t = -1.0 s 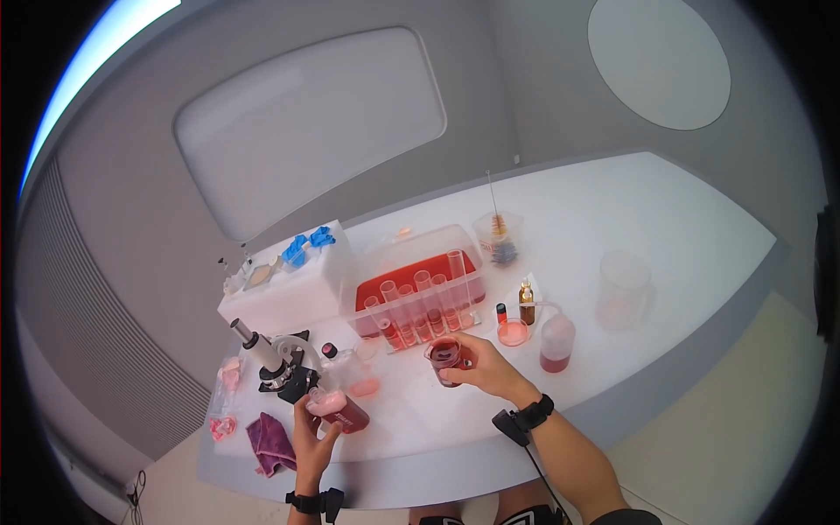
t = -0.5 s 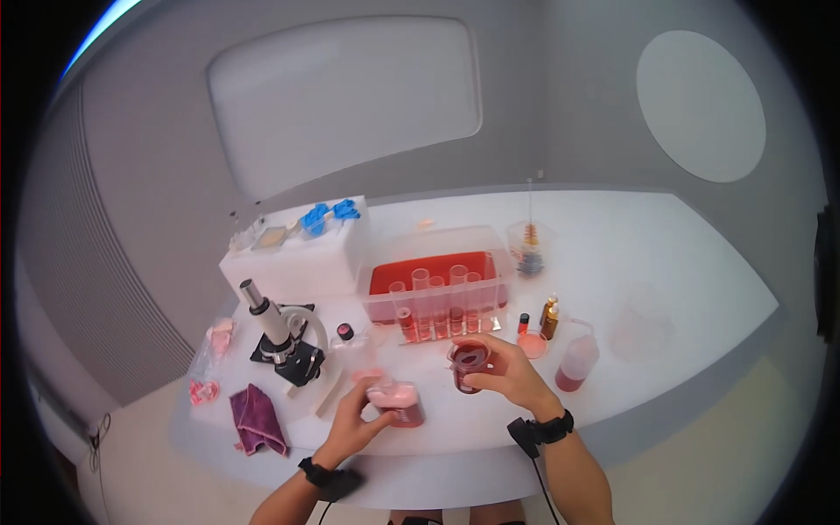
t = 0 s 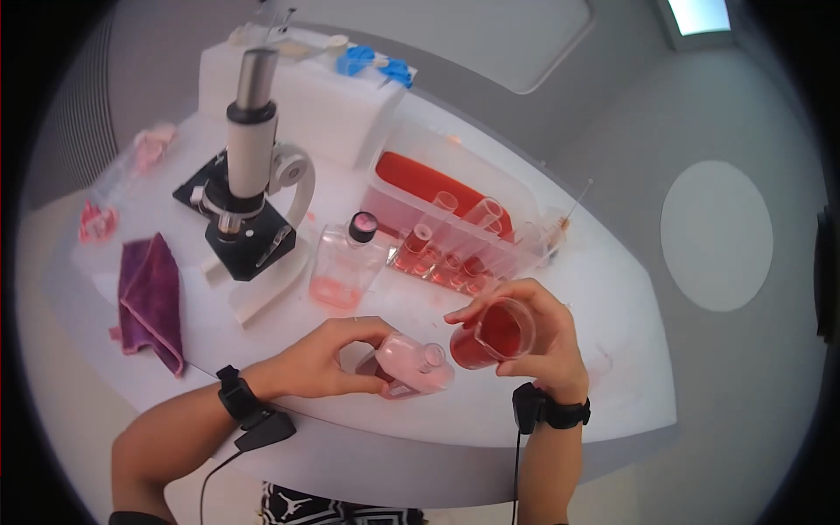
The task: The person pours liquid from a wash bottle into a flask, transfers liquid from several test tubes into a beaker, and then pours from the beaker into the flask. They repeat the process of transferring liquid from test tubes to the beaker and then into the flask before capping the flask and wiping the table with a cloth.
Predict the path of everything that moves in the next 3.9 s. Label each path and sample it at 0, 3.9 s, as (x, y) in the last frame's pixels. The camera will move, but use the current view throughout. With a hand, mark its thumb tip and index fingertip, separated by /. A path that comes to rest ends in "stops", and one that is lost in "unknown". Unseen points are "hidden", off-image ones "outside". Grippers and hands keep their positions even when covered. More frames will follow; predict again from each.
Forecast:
small glass beaker: (492, 335) (484, 350)
right hand: (487, 377)/(486, 298) (482, 397)/(466, 316)

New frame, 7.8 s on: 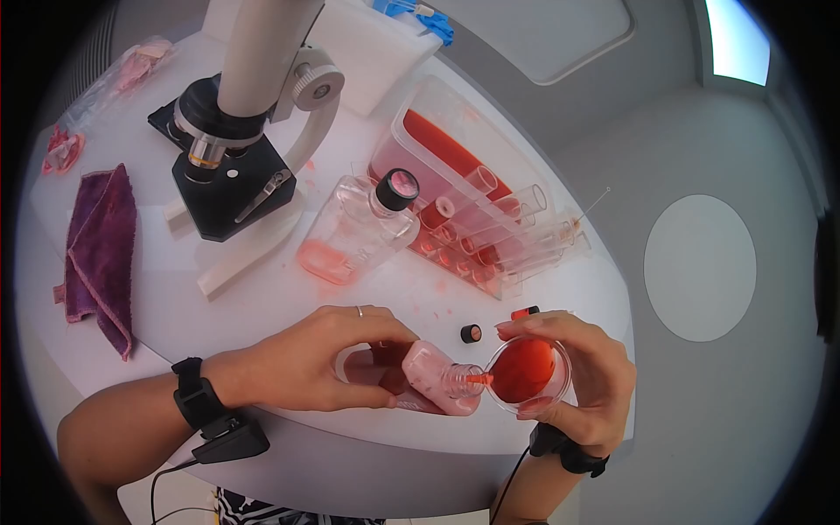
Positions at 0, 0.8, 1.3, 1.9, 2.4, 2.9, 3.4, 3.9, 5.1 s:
flat flask full of red liquid: hidden (428, 381) (427, 381) (427, 381) (426, 381) (420, 381) (400, 373) (392, 367) (385, 358)
small glass beaker: (529, 373) (527, 373) (525, 373) (526, 372) (566, 364) (534, 355) (474, 383) (457, 372) (457, 372)
black cap with orange top: (470, 333) (470, 333) (470, 333) (470, 333) (470, 333) (470, 333) (470, 333) (470, 333) (537, 361)
right hand: (510, 422)/(527, 330) (509, 424)/(523, 329) (507, 426)/(522, 330) (504, 423)/(523, 327) (541, 413)/(599, 307) (528, 391)/(546, 306) (462, 410)/(485, 358) (503, 368)/(513, 322) (550, 391)/(556, 365)

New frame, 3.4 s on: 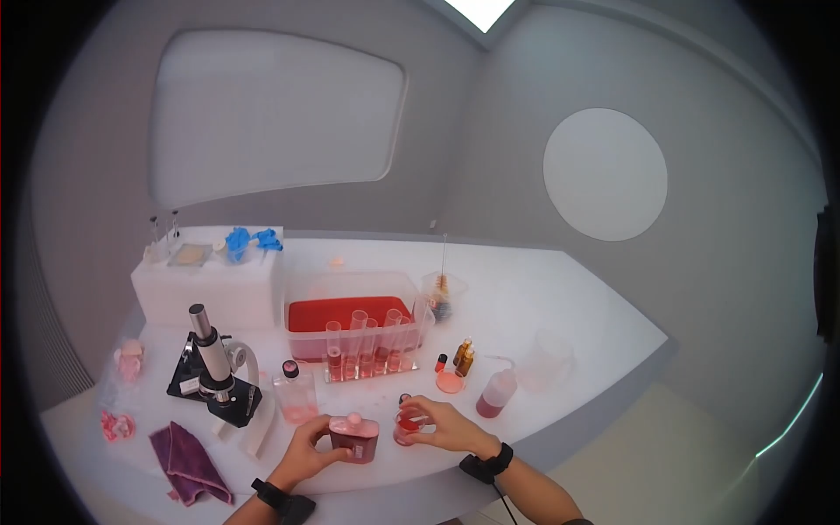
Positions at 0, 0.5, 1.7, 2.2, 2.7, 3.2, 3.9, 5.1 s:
nearly empty clear flat flask: (297, 396) (297, 396) (297, 396) (297, 396) (297, 396) (297, 396) (297, 396) (309, 412)
black cap with orange top: (404, 399) (404, 399) (405, 392) (353, 415) (367, 418) (367, 415) (352, 416) hidden
left hand: (351, 456)/(348, 429) (346, 456)/(342, 427) (343, 452)/(340, 422) (349, 454)/(347, 422) (348, 455)/(347, 424) (348, 454)/(345, 424) (347, 452)/(342, 422) (305, 417)/(291, 393)
right hand: (406, 441)/(401, 408) (432, 404)/(411, 378) (408, 403)/(404, 389) (362, 430)/(345, 413) (346, 402)/(359, 395) (355, 408)/(352, 399) (347, 424)/(356, 409) (369, 363)/(382, 360)

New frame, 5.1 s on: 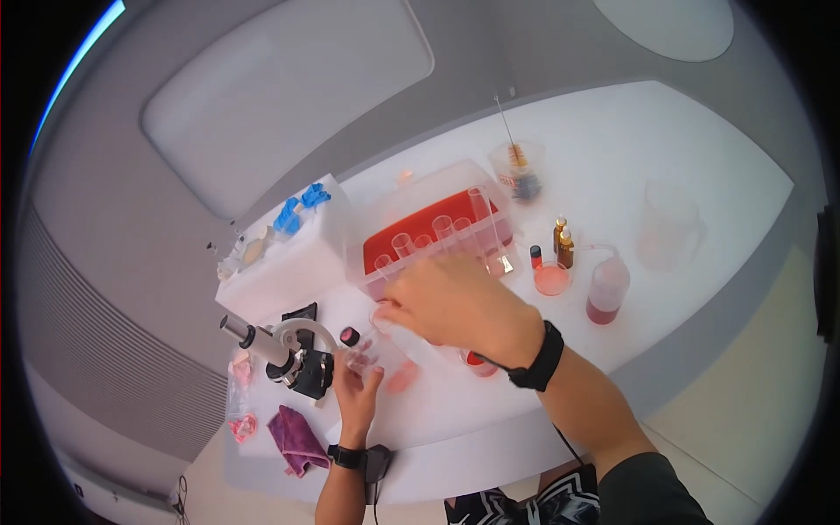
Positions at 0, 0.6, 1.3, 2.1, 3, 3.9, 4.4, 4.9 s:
nearly empty clear flat flask: (382, 365) (386, 386) (409, 381) (403, 381) (412, 389) stops
small glass beaker: (482, 362) (482, 362) (482, 362) (481, 358) (407, 346) stops
black cap with pink top: (349, 337) (410, 321) (501, 294) hidden (417, 380) hidden hidden hidden
left hand: (381, 371)/(363, 348) (404, 399)/(392, 364) (407, 396)/(397, 366) (401, 398)/(391, 366) (407, 412)/(401, 379) stops
right hand: (397, 311)/(417, 299) (385, 385)/(381, 369) (501, 300)/(502, 284) (471, 387)/(468, 341) (416, 385)/(373, 337) (422, 377)/(373, 343) (422, 380)/(369, 339) (428, 376)/(369, 338)

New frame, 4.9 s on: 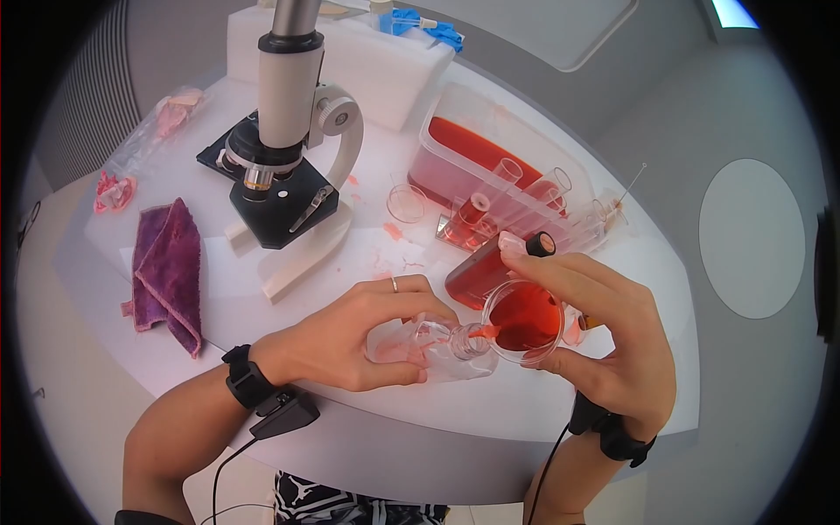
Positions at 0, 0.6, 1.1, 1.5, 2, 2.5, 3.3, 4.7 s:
right hand: (535, 373)/(519, 265) (527, 382)/(518, 272) (525, 383)/(516, 275) (521, 375)/(532, 274) (526, 374)/(538, 281) (535, 372)/(540, 279) (531, 375)/(534, 280) (532, 379)/(524, 276)

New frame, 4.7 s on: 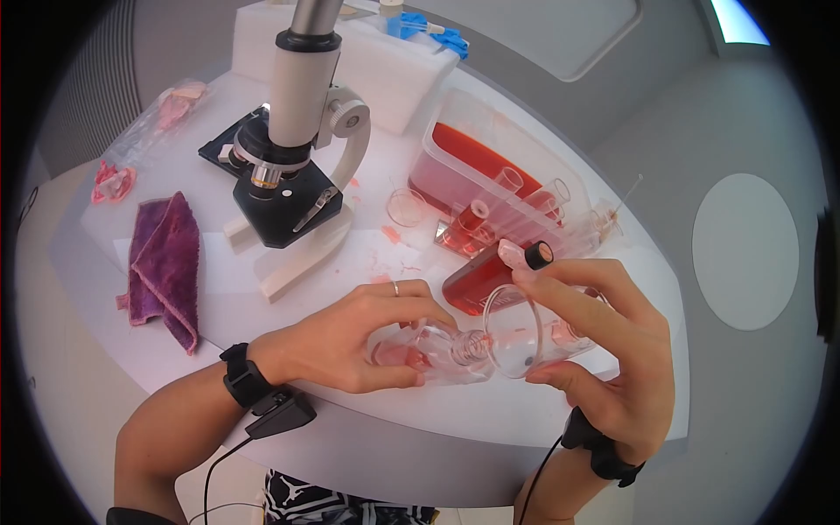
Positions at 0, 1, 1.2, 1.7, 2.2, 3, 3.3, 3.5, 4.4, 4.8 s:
flat flask full of red liquid: (483, 278) (483, 278) (483, 278) (483, 278) (476, 276) (440, 220) stops
nearly empty clear flat flask: (434, 353) (409, 267) (403, 257) (408, 255) (408, 263) stops
small glass beaker: (532, 329) (618, 357) (551, 379) (490, 407) (490, 407) (490, 407) (490, 407) (490, 407) (485, 400) (468, 359)
black cap with orange top: (538, 256) (538, 256) (538, 256) (538, 256) (527, 253) (465, 189) stops
large test tube with red liquid: (535, 209) (535, 209) (535, 209) (535, 209) (535, 209) (535, 209) (535, 209) (535, 209) (643, 258) (605, 330)
left hand: (415, 383)/(447, 334) (407, 296)/(412, 237) (398, 282)/(399, 222) (392, 285)/(398, 198) (372, 303)/(381, 280) (377, 312)/(378, 302) (389, 338)/(393, 329) (414, 377)/(427, 361) (477, 424)/(503, 381) (459, 395)/(484, 344)
right hand: (529, 384)/(525, 285) (600, 397)/(629, 318) (532, 420)/(554, 356) (521, 413)/(543, 346) (506, 284)/(529, 253) (519, 222)/(507, 197) (648, 277)/(650, 249) (585, 266)/(602, 240) (703, 257)/(700, 238) (658, 355)/(653, 302)

